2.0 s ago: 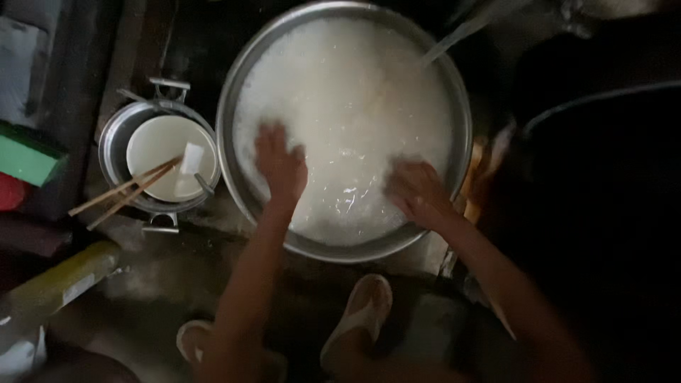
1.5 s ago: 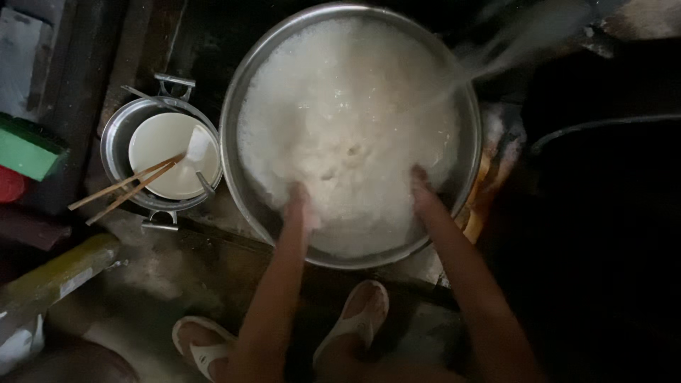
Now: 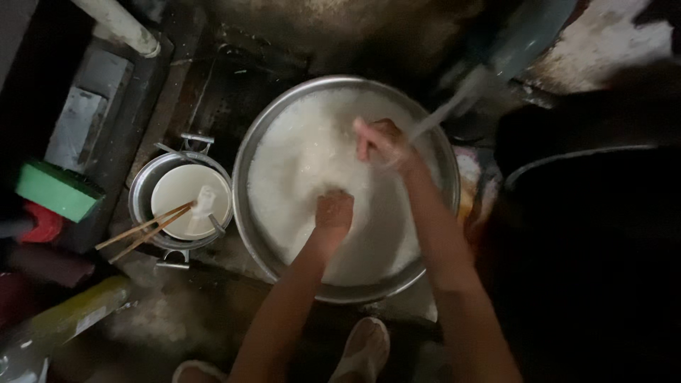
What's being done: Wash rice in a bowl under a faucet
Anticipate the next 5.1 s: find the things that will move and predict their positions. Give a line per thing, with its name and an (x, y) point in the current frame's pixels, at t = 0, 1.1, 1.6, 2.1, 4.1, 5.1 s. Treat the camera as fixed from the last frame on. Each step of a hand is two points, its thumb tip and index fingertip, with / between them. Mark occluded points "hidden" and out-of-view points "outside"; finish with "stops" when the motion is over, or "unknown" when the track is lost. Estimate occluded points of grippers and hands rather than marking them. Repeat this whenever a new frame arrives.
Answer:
left hand: (344, 213)/(346, 214) (333, 218)/(326, 202) (278, 186)/(263, 189) (315, 246)/(310, 213) (313, 232)/(317, 232) (350, 156)/(344, 132)
right hand: (352, 132)/(364, 155) (495, 63)/(476, 38) (392, 121)/(389, 124) (345, 170)/(347, 165) (373, 233)/(377, 222) (326, 224)/(331, 230)

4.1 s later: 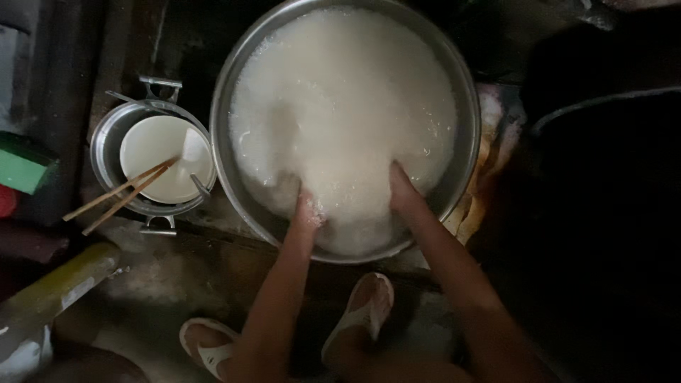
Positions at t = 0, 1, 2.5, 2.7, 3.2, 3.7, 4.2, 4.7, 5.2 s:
white rice: (346, 133) (348, 126) (353, 145) (355, 149) (349, 126) (347, 126) (350, 136) (352, 148) (350, 132)
left hand: (314, 184)/(318, 182) (354, 94)/(345, 63) (332, 182)/(333, 183) (362, 173)/(361, 183) (345, 116)/(340, 87) (325, 93)/(302, 88) (309, 141)/(311, 143) (357, 165)/(346, 172) (337, 149)/(319, 131)
right hand: (380, 185)/(384, 171) (328, 176)/(334, 182) (378, 160)/(371, 169) (371, 178)/(373, 173) (350, 90)/(362, 91) (360, 50)/(376, 65) (361, 108)/(361, 108) (346, 177)/(360, 150) (386, 134)/(400, 127)

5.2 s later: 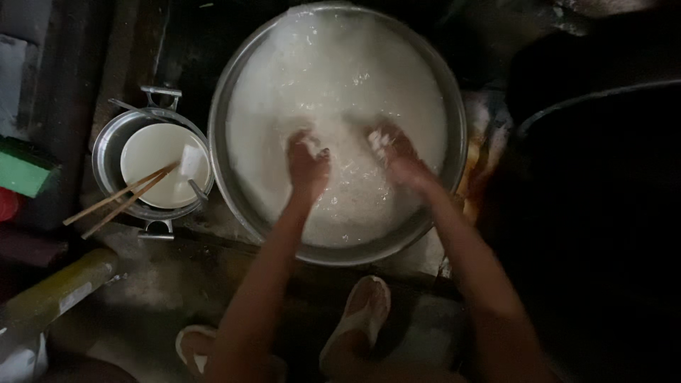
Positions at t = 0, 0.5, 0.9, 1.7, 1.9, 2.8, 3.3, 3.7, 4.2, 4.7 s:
white rice: (340, 138) (340, 138) (347, 151) (336, 140) (339, 134) (338, 156) (339, 139) (343, 133) (339, 140) (341, 147)
left hand: (329, 155)/(312, 138) (260, 185)/(275, 184) (326, 180)/(333, 171) (340, 170)/(337, 147) (319, 175)/(298, 156) (337, 189)/(339, 199) (349, 125)/(344, 95) (322, 133)/(311, 116) (297, 173)/(299, 177) (323, 182)/(323, 166)
right hand: (375, 139)/(388, 133) (407, 157)/(405, 172) (366, 174)/(385, 153) (357, 137)/(366, 116) (397, 144)/(403, 129) (349, 186)/(351, 179) (336, 186)/(334, 187) (347, 171)/(348, 173) (387, 143)/(400, 135) (356, 162)/(367, 177)

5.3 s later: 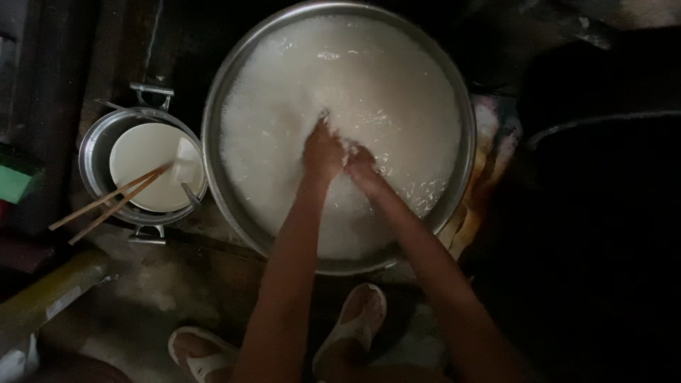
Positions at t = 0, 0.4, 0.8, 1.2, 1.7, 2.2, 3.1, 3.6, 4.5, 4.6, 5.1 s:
large metal basin: (338, 138) (338, 138) (338, 138) (338, 138) (338, 138) (338, 138) (344, 143) (358, 169) stops
white rice: (340, 136) (341, 141) (338, 135) (341, 136) (341, 136) (341, 136) (341, 136) (352, 166) stops
left hand: (338, 140)/(329, 117) (304, 202)/(297, 192) (315, 189)/(314, 165) (340, 187)/(332, 162) (351, 174)/(355, 169) (329, 173)/(334, 143) (237, 209)/(218, 197) (252, 229)/(239, 225) (242, 225)/(230, 210) (243, 225)/(230, 210) (239, 223)/(223, 209)
right hand: (342, 151)/(349, 147) (372, 187)/(372, 186) (365, 186)/(365, 168) (357, 160)/(359, 170) (367, 178)/(372, 162) (376, 178)/(385, 158) (414, 231)/(430, 219) (433, 262)/(465, 224) (443, 250)/(458, 228) (444, 246)/(463, 228) (448, 243)/(464, 228)

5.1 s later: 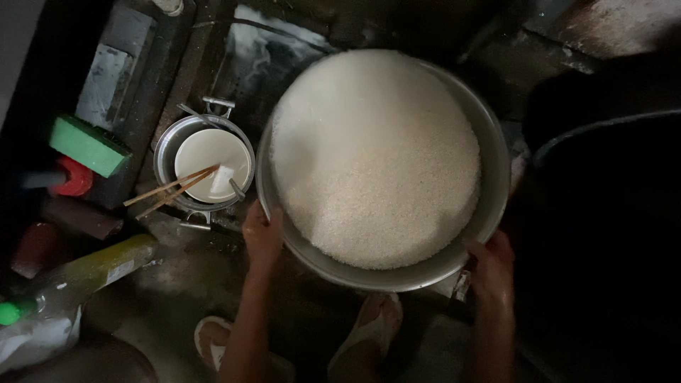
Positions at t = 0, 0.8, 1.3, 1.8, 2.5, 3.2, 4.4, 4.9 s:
left hand: (276, 215)/(262, 204) (276, 212)/(261, 202) (273, 209)/(260, 197) (271, 209)/(249, 191) (269, 205)/(250, 190) (267, 207)/(249, 189) (285, 212)/(268, 192) (267, 199)/(263, 191)
right hand: (464, 239)/(479, 229) (465, 238)/(479, 231) (463, 236)/(477, 230) (466, 236)/(478, 231) (467, 234)/(480, 228) (465, 231)/(477, 225) (453, 246)/(473, 233) (469, 131)/(469, 135)

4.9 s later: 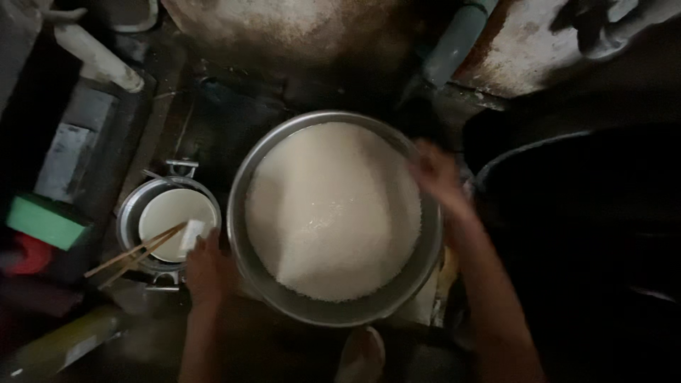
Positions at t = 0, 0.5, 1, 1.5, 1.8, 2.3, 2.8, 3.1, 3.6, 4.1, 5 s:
left hand: (234, 251)/(230, 243) (307, 239)/(299, 223) (344, 158)/(353, 150) (362, 154)/(363, 145) (349, 178)/(348, 159) (287, 239)/(281, 240) (327, 216)/(321, 222) (293, 246)/(287, 249) (310, 208)/(324, 218) (336, 196)/(326, 177) (290, 255)/(306, 255)
right hand: (410, 166)/(412, 170) (427, 59)/(420, 54) (418, 58)/(417, 75) (418, 62)/(409, 81) (355, 157)/(348, 157) (385, 199)/(378, 213) (352, 201)/(364, 208) (370, 167)/(386, 167) (323, 203)/(333, 198) (325, 300)/(325, 275) (368, 206)/(372, 210)

